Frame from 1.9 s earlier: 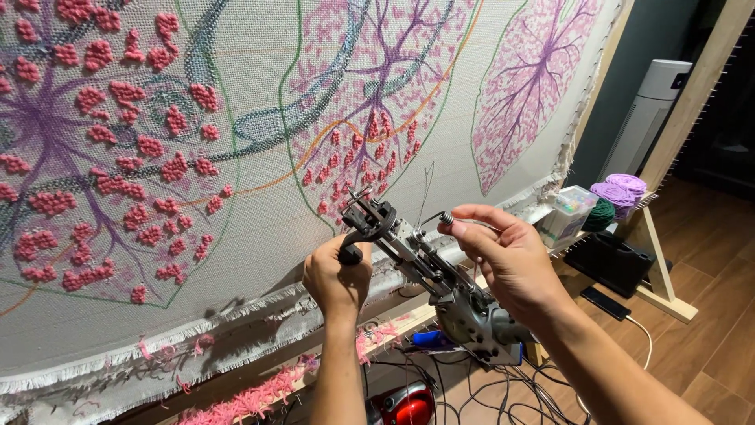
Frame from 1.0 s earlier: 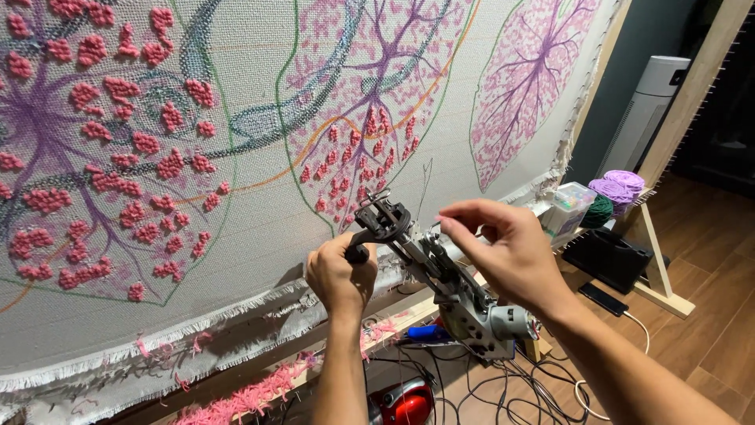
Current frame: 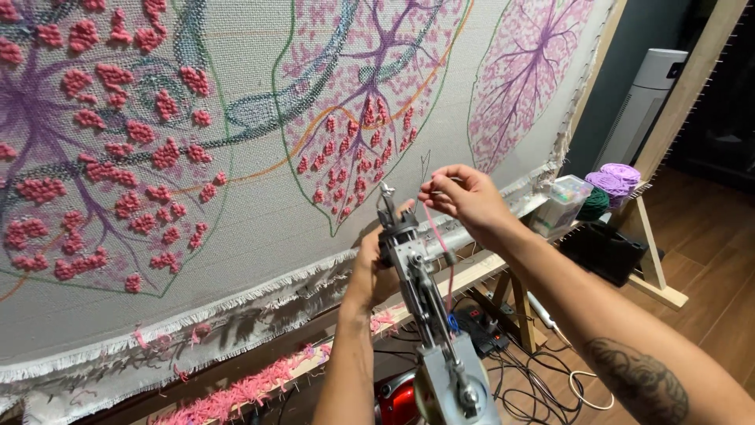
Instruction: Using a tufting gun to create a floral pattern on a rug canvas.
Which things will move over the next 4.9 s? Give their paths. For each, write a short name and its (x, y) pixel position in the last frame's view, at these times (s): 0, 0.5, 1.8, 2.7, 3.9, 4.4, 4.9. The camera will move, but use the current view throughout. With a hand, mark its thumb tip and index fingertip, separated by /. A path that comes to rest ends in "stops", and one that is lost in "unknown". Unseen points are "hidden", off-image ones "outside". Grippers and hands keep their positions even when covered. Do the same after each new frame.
tufting gun: (439, 342) (448, 353) (436, 355) stops
pink yarn strand: (444, 244) (455, 272) (442, 273) (425, 258) (423, 257) (429, 252) (433, 268)
wire yarn threader with tassel: (425, 169) (425, 194) (389, 209) hidden (346, 229) (343, 222) hidden
left hand: (404, 231)/(413, 206) (428, 261)/(437, 247) (412, 254)/(425, 250) (358, 248)/(408, 226) (410, 249)/(406, 218) (364, 250)/(394, 239) (393, 243)/(409, 248)
right hand: (440, 176)/(433, 178) (424, 182)/(421, 183) (409, 214)/(388, 199) (426, 220)/(411, 202) (460, 252)/(448, 232) (425, 236)/(419, 216) (400, 227)/(391, 207)

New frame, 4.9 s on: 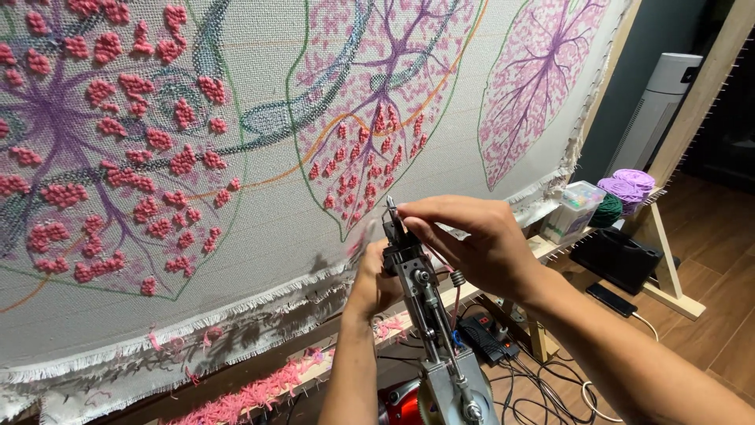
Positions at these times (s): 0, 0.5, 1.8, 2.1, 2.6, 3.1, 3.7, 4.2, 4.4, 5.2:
tufting gun: (441, 352) (446, 363) (413, 363) (422, 363) (434, 354) (413, 345) (420, 343) (447, 326) (453, 318) (456, 304)
pink yarn strand: (446, 267) (451, 273) (407, 261) (421, 258) (428, 259) (411, 258) (413, 248) (420, 221) (429, 220) (414, 201)
wire yarn threader with tassel: (368, 224) hidden (554, 289) (511, 271) (483, 262) (545, 230) (457, 196) (452, 187) stops
left hand: (404, 244)/(420, 249) (436, 260)/(449, 251) (429, 262)/(419, 237) (436, 259)/(436, 232) (422, 255)/(430, 259) (403, 252)/(406, 259) (390, 255)/(389, 264) (373, 237)/(372, 215) (362, 237)/(370, 224) (358, 238)/(350, 226)
right hand: (413, 226)/(405, 207) (420, 226)/(397, 212) (509, 243)/(508, 243) (471, 248)/(464, 249) (485, 216)/(475, 222) (535, 174)/(530, 173) (471, 164)/(479, 154) (452, 263)/(443, 266) (476, 247)/(472, 258) (451, 248)/(443, 250)

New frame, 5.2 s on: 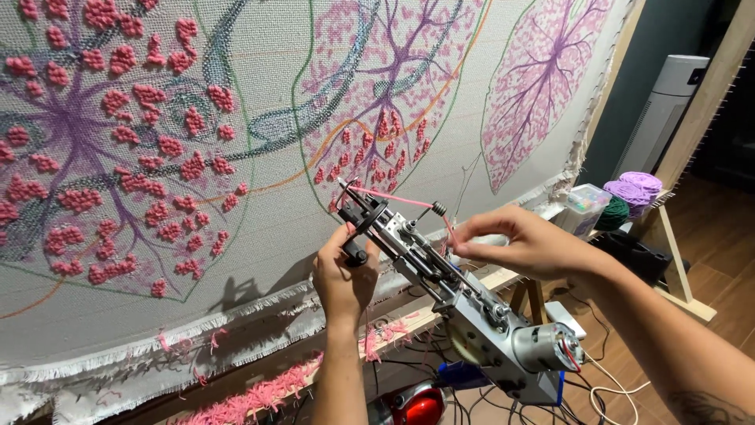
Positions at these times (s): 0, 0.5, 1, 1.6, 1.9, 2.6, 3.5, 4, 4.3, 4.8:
tufting gun: (466, 307) (474, 306) (470, 300) (469, 300) (469, 300) (469, 298) (480, 292) (515, 240) (523, 214) (533, 211)
pink yarn strand: (425, 205) (433, 206) (434, 204) (437, 207) (437, 206) (434, 205) (424, 214) (425, 253) (415, 263) (438, 256)
left hand: (369, 242)/(361, 229) (380, 240)/(366, 226) (375, 238)/(358, 226) (374, 239)/(360, 228) (375, 240)/(360, 230) (373, 238)/(357, 228) (386, 241)/(373, 237) (414, 234)/(404, 263) (412, 231)/(408, 250) (434, 233)/(423, 249)
right hand: (461, 252)/(453, 254) (450, 236)/(431, 227) (460, 254)/(441, 236) (459, 244)/(448, 243) (459, 251)/(449, 252) (462, 255)/(449, 253) (584, 399)/(535, 328) (593, 293)/(545, 284) (612, 249)/(541, 259) (581, 261)/(562, 255)

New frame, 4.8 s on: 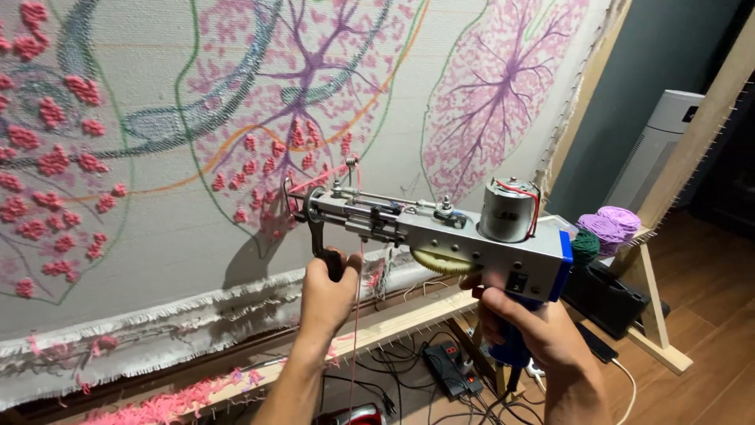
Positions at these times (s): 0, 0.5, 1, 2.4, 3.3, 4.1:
tufting gun: (454, 238) (538, 214) (509, 213) (462, 195) (526, 218) (536, 215)
pink yarn strand: (359, 277) (438, 230) (422, 233) (403, 225) (428, 235) (424, 245)
left hand: (356, 254)/(345, 269) (411, 229)/(400, 240) (390, 229)/(380, 243) (360, 194)/(352, 215) (418, 238)/(432, 240) (420, 249)/(424, 252)
right hand: (489, 298)/(480, 289) (578, 271)/(571, 268) (549, 271)/(540, 269) (475, 257)/(480, 269) (569, 281)/(558, 279) (576, 280)/(556, 271)

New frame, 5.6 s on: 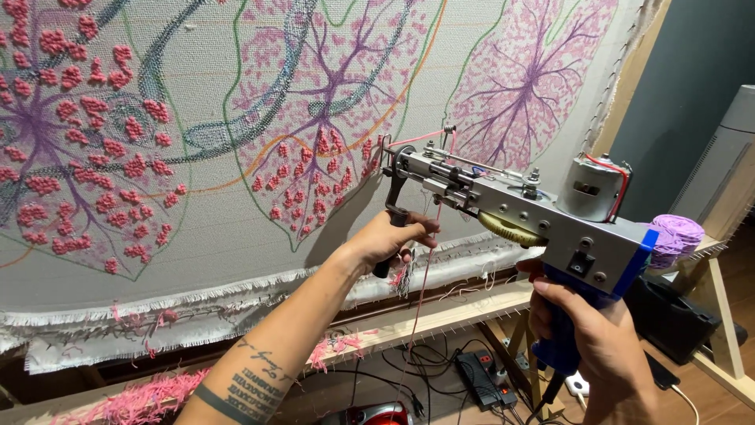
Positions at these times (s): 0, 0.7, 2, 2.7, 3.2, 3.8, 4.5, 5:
tufting gun: (525, 215) (469, 203) (566, 223) (580, 220) (577, 221) (558, 220) (566, 222) (534, 213)
pink yarn strand: (432, 242) (417, 224) (452, 251) (482, 237) (476, 240) (454, 239) (459, 239) (443, 235)
left hand: (424, 230)/(435, 229) (412, 208)/(406, 212) (454, 237)/(466, 239) (385, 165)/(378, 148) (391, 174)/(386, 176) (463, 235)/(464, 231) (461, 240)/(462, 238) (452, 245)/(449, 240)
right hand: (543, 285)/(545, 283) (470, 273)/(474, 275) (594, 299)/(576, 288) (607, 294)/(578, 278) (603, 292)/(579, 275) (587, 294)/(555, 272) (593, 301)/(556, 277) (561, 288)/(545, 277)

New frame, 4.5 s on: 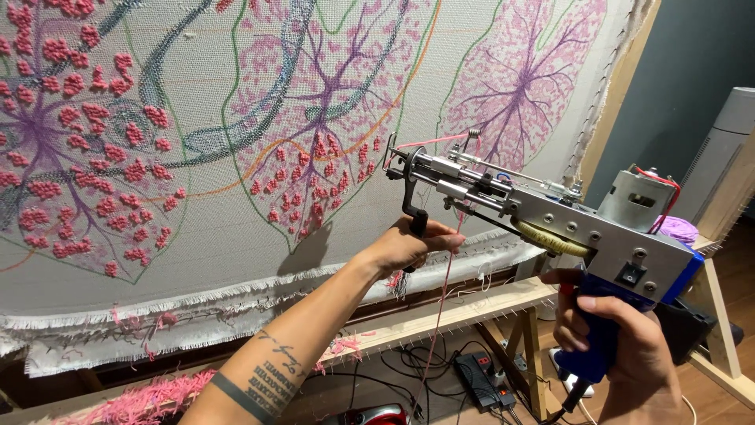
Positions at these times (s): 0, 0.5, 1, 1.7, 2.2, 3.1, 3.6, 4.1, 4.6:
tufting gun: (560, 224) (528, 215) (514, 210) (481, 204) (473, 188) (540, 208) (581, 204) (577, 219) (529, 221)
pink yarn strand: (454, 242) (439, 239) (437, 235) (423, 220) (419, 220) (435, 227) (463, 220) (474, 229) (440, 231)
left hand: (456, 243)/(457, 242) (447, 249)/(445, 243) (441, 238)/(435, 238) (416, 219)/(413, 219) (409, 205)/(403, 205) (434, 227)/(452, 227) (464, 219)/(466, 226) (404, 167)/(417, 176) (438, 230)/(446, 224)
right hand: (587, 303)/(551, 279) (555, 291)/(539, 280) (537, 283)/(521, 273) (494, 277)/(492, 270) (480, 258)/(475, 252) (566, 287)/(549, 275) (608, 297)/(575, 280) (603, 304)/(580, 281) (557, 301)/(544, 283)

